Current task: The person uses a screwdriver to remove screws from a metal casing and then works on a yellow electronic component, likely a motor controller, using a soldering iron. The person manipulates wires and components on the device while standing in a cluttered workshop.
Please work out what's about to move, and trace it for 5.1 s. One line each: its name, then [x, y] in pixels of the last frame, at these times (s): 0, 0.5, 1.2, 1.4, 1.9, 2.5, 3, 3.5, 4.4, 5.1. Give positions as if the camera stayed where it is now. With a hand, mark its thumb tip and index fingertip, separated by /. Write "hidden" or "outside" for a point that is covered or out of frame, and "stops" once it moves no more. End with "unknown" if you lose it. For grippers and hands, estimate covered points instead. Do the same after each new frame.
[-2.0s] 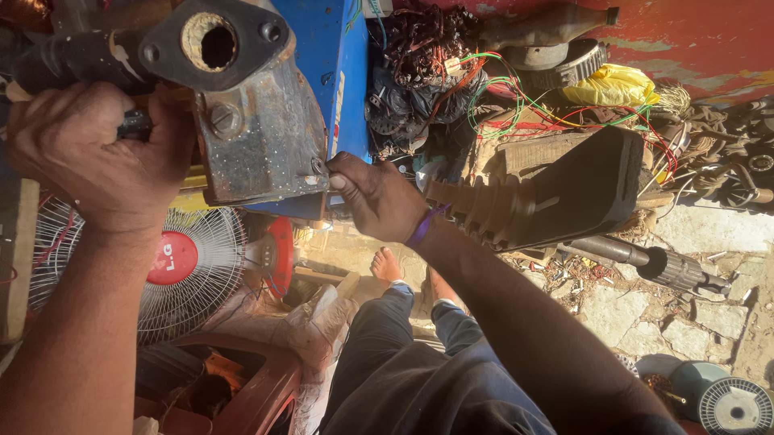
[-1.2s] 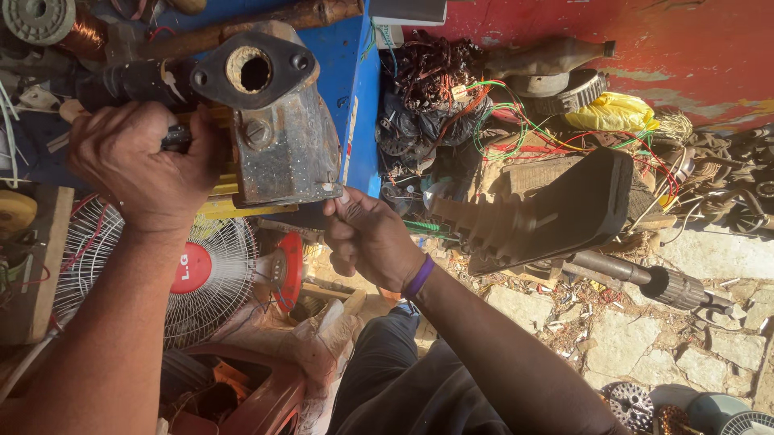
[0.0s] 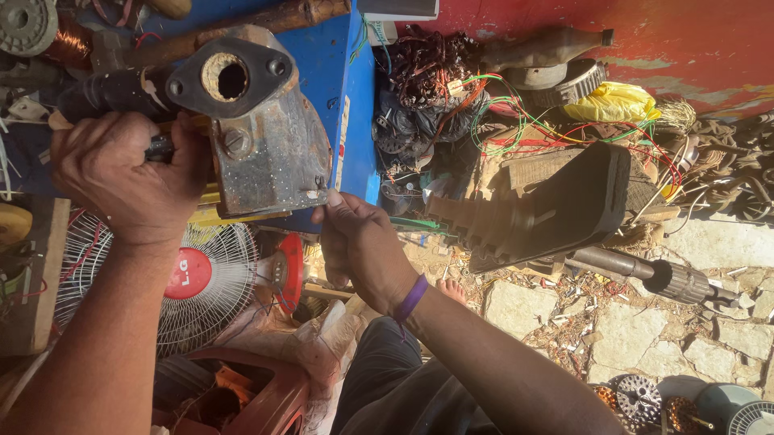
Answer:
yellow water pump with cast-iron head: [223, 130] [218, 136] [218, 138] [223, 142] [226, 148] [234, 160] [226, 147] [227, 147] [227, 157] [212, 145]
small steel wrench: [328, 193] [327, 198] [324, 181] [326, 184] [318, 190] [303, 202] [309, 247] [316, 246] [308, 248] [346, 227]
left hand: [175, 130]/[154, 166] [185, 131]/[153, 169] [193, 124]/[156, 158] [193, 122]/[157, 157] [192, 123]/[159, 158] [196, 121]/[163, 155] [186, 122]/[158, 154] [187, 120]/[157, 152] [188, 122]/[159, 159] [168, 125]/[158, 158]
right hand: [333, 193]/[319, 220] [335, 201]/[317, 225] [332, 182]/[336, 189] [333, 179]/[337, 172] [352, 133]/[340, 118] [352, 220]/[310, 199] [303, 302]/[285, 278] [313, 266]/[327, 251] [306, 213]/[313, 190] [346, 254]/[326, 248]

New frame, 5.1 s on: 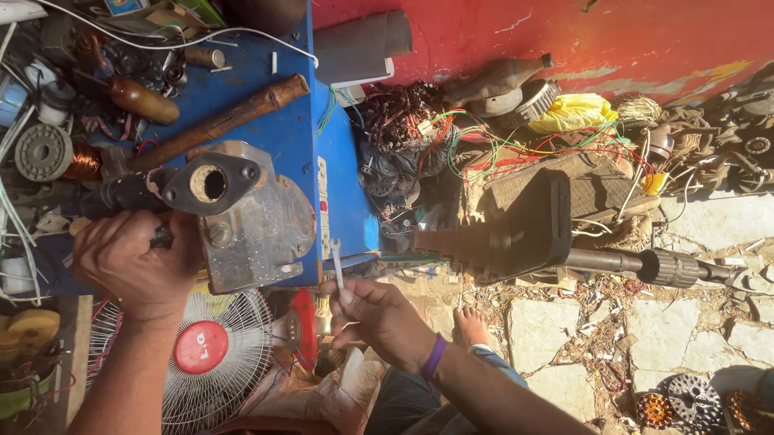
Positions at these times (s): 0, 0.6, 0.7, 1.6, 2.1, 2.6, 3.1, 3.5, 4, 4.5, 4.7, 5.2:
yellow water pump with cast-iron head: [208, 224] [209, 222] [211, 222] [215, 229] [223, 228] [237, 234] [234, 207] [230, 218] [236, 211] stops
small steel wrench: [339, 272] [317, 271] [318, 268] [323, 237] [295, 227] [311, 261] [325, 255] [335, 258] hidden hidden hidden hidden
left hand: [169, 214]/[163, 244] [172, 215]/[161, 248] [171, 214]/[161, 251] [180, 210]/[168, 242] [188, 203]/[167, 240] [191, 203]/[178, 234] [184, 200]/[178, 227] [186, 206]/[173, 240] [199, 207]/[182, 234] [194, 209]/[181, 238] [195, 207]/[179, 235] [187, 211]/[181, 240]
right hand: [343, 297]/[324, 294] [334, 282]/[319, 297] [333, 283]/[318, 295] [332, 212]/[333, 218] [306, 219]/[306, 202] [343, 299]/[316, 269] [330, 302]/[316, 279] [347, 274]/[336, 264] [337, 192]/[328, 187] [308, 173]/[306, 167] [307, 150]/[303, 150] [314, 143]/[294, 146]

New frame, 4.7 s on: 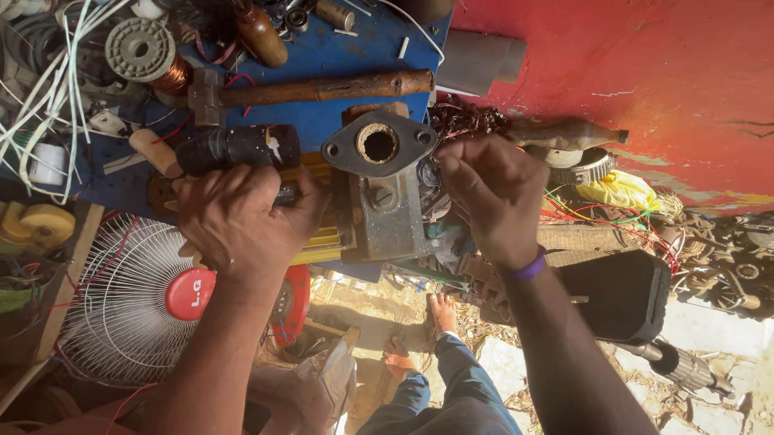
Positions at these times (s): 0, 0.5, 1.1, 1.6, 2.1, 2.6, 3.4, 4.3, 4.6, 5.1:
yellow water pump with cast-iron head: [339, 193] [334, 188] [342, 187] [336, 179] [333, 185] [324, 202] [330, 198] [327, 196] [332, 202] [328, 215]
small steel wrench: hidden hidden hidden [423, 269] [400, 277] [402, 265] [397, 271] [412, 236] [406, 236] hidden
left hand: [298, 169]/[272, 194] [288, 171]/[270, 198] [297, 164]/[277, 190] [282, 165]/[275, 185] [280, 170]/[272, 191] [296, 175]/[258, 206] [328, 180]/[281, 165] [310, 161]/[300, 158] [307, 169]/[303, 163] [312, 185]/[301, 183]
right hand: [449, 154]/[444, 153] [457, 149]/[436, 145] [460, 196]/[437, 223] [437, 288]/[436, 271] [399, 303]/[399, 289] [419, 268]/[406, 248] [416, 286]/[414, 278] [427, 239]/[417, 231] [415, 237]/[408, 227] [409, 260]/[401, 249]

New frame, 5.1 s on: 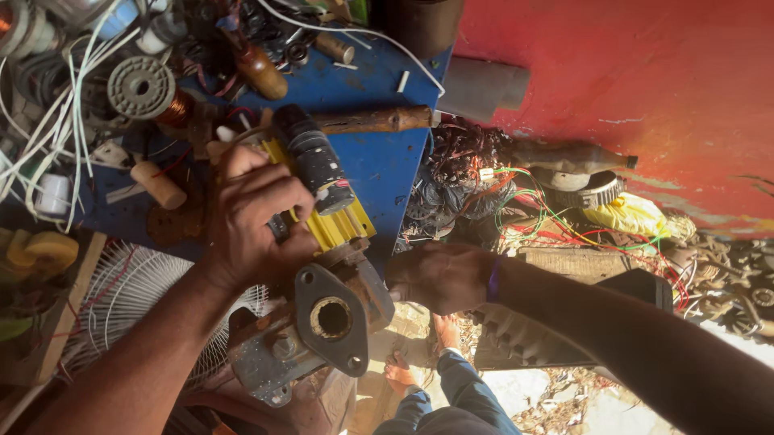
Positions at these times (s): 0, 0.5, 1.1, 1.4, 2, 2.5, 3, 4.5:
yellow water pump with cast-iron head: [317, 256] [316, 259] [320, 262] [324, 262] [327, 266] [338, 244] [337, 240] [326, 251]
left hand: [303, 225]/[292, 222] [298, 236]/[292, 227] [300, 233]/[293, 227] [303, 233]/[293, 226] [313, 246]/[302, 233] [314, 251]/[308, 238] [310, 249]/[307, 233] [303, 226]/[285, 230]
right hand: [400, 296]/[393, 282] [423, 298]/[420, 297] [425, 310]/[408, 307] [424, 312]/[400, 310] [427, 297]/[401, 311] [445, 304]/[421, 318] [442, 310]/[432, 314] [399, 298]/[396, 298]

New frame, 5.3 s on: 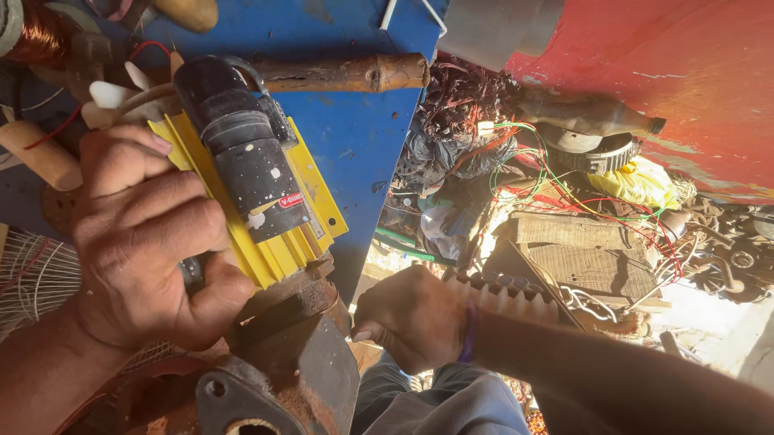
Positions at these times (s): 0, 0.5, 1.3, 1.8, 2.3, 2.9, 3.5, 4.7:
yellow water pump with cast-iron head: [266, 278] [268, 276] [252, 303] [268, 233] [285, 230] [342, 222] [337, 211] [249, 308]
left hand: [231, 259]/[209, 255] [231, 244]/[219, 245] [226, 265]/[211, 245] [257, 215]/[213, 182] [252, 214]/[224, 106] [319, 199]/[241, 70] [319, 191]/[259, 78] [264, 369]/[215, 275]
right hand: [354, 332]/[369, 329] [347, 334]/[353, 339] [381, 341]/[360, 324] [385, 313]/[366, 310] [346, 376]/[339, 369] [356, 343]/[347, 333] [338, 349]/[340, 331] [314, 351]/[293, 333]

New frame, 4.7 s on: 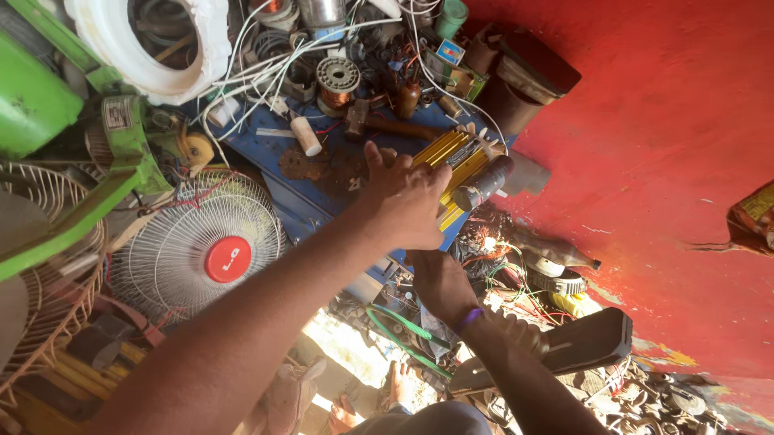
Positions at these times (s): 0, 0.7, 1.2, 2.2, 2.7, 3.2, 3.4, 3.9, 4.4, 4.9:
yellow water pump with cast-iron head: [445, 187] [440, 175] [445, 176] [451, 173] [445, 170] [453, 170] [448, 175] [447, 166] stops
left hand: [434, 223]/[436, 172] [437, 224]/[434, 200] [439, 222]/[438, 201] [449, 216]/[438, 207] [445, 216]/[435, 211] [443, 213]/[434, 211] [444, 215]/[434, 210] [443, 213]/[435, 211] [441, 214]/[432, 211] [443, 215]/[438, 208]
right hand: [417, 266]/[409, 252] [414, 272]/[410, 258] [409, 267]/[403, 265] [422, 273]/[427, 266] [414, 265]/[418, 262] [419, 275]/[422, 271] [419, 283]/[424, 283] [416, 272]/[414, 266] [413, 268]/[418, 266] [417, 273]/[421, 274]

